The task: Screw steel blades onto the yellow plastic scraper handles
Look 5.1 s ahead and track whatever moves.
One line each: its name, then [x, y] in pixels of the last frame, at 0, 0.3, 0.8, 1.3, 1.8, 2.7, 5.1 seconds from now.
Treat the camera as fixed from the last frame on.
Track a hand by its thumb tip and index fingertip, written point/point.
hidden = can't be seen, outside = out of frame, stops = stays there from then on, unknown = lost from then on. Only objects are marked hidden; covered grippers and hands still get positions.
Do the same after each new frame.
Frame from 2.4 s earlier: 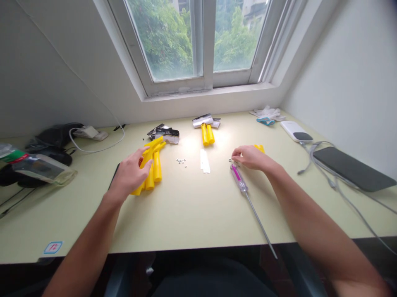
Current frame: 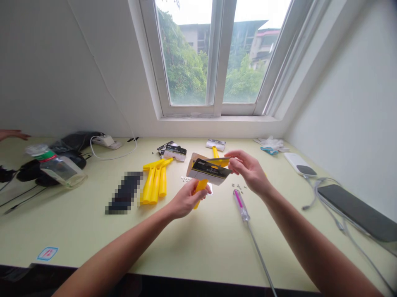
yellow plastic scraper handle: [202, 183] [199, 180] [202, 178] [204, 180] [205, 173] [195, 185] [201, 169]
printed cardboard packaging card: [208, 169] [210, 168] [207, 166] [208, 168] [201, 165] [194, 168] [176, 141]
steel scraper blade: hidden hidden hidden hidden hidden [197, 205] [211, 144]
left hand: [208, 189]/[211, 189] [197, 177]/[180, 153] [199, 168]/[176, 142] [201, 168]/[181, 148] [198, 178]/[201, 176] [194, 193]/[196, 178] [184, 186]/[192, 165]
right hand: [231, 160]/[226, 158] [219, 158]/[222, 161] [218, 161]/[222, 163] [220, 154]/[223, 159] [218, 159]/[219, 160] [219, 192]/[212, 197] [227, 149]/[227, 150]

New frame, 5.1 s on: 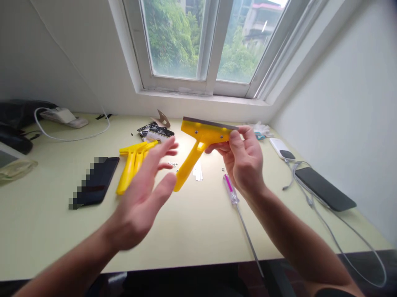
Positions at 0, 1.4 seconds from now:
yellow plastic scraper handle: [194, 154] [181, 203]
long screwdriver with clear and purple handle: [237, 207] [235, 168]
steel scraper blade: [210, 123] [197, 203]
small metal screw: [197, 131] [190, 191]
small metal screw: [222, 137] [195, 211]
left hand: [175, 176]/[184, 150] [180, 207]/[189, 201]
right hand: [231, 130]/[229, 132] [253, 155]/[263, 146]

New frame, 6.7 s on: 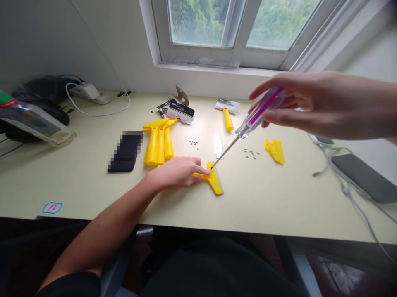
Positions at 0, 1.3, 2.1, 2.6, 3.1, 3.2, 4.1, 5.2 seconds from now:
long screwdriver with clear and purple handle: hidden [271, 129] [278, 142] [284, 152] [268, 159] [266, 158] [268, 159] hidden
small metal screw: hidden [214, 162] [246, 153] hidden hidden hidden hidden hidden
left hand: [201, 179]/[212, 176] [214, 165]/[216, 155] [244, 155]/[246, 154] [207, 182]/[215, 178] [205, 179]/[214, 178] stops

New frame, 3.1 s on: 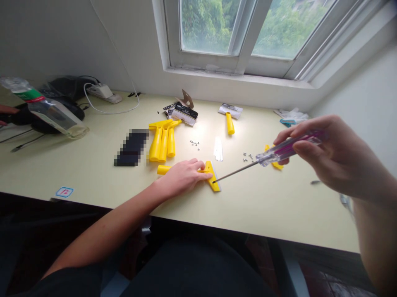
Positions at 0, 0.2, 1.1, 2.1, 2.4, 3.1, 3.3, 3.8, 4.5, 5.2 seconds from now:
long screwdriver with clear and purple handle: [259, 161] [259, 160] [259, 161] hidden hidden [256, 157] [253, 157] [252, 156] [260, 156] [255, 160]

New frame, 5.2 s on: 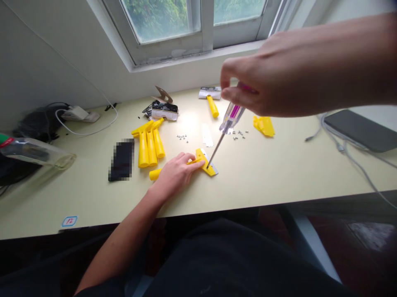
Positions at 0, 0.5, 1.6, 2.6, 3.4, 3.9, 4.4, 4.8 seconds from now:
yellow plastic scraper handle: [192, 164] [192, 164] [190, 163] [188, 160] [189, 160] [190, 161] [187, 159] [184, 157]
long screwdriver with clear and purple handle: [216, 139] [212, 143] [228, 119] [262, 158] stops
small metal screw: [207, 168] [207, 168] [206, 167] [205, 164] [204, 162] [207, 163] [222, 137] hidden
left hand: [194, 167]/[204, 164] [194, 167]/[204, 164] [192, 166]/[202, 162] [191, 163]/[199, 159] [192, 163]/[200, 157] [192, 165]/[200, 159] [191, 163]/[197, 159] [190, 161]/[195, 155]

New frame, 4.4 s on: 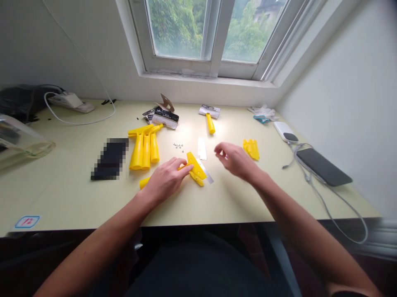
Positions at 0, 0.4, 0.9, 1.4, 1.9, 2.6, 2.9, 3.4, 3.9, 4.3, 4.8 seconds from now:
yellow plastic scraper handle: [182, 168] [180, 166] [178, 166] [177, 165] [175, 165] [174, 163] [175, 163] [167, 156] [165, 154] [161, 151] [116, 154]
steel scraper blade: [205, 172] [205, 172] [206, 172] [206, 173] [202, 153] hidden hidden hidden hidden hidden hidden
yellow plastic clamp plate: [197, 179] [197, 179] [197, 179] [197, 179] [197, 179] [214, 153] [253, 149] [262, 154] stops
small metal nut: hidden hidden hidden hidden hidden [196, 179] [196, 179] [196, 179] [190, 171] hidden hidden
left hand: [185, 173]/[192, 170] [185, 170]/[190, 166] [183, 171]/[189, 165] [182, 169]/[188, 163] [180, 170]/[186, 163] [178, 168]/[185, 162] [179, 168]/[184, 162] [171, 160]/[174, 154] [167, 158]/[170, 152] [162, 155]/[166, 148] [124, 132]/[124, 127]
right hand: [217, 157]/[215, 157] [219, 163]/[214, 159] [211, 186]/[199, 171] [212, 190]/[189, 166] [204, 165]/[201, 149] [219, 168]/[216, 150] [253, 155]/[253, 141] [219, 166]/[214, 160] [191, 169]/[190, 166] [186, 156]/[187, 160] [195, 162]/[197, 169]

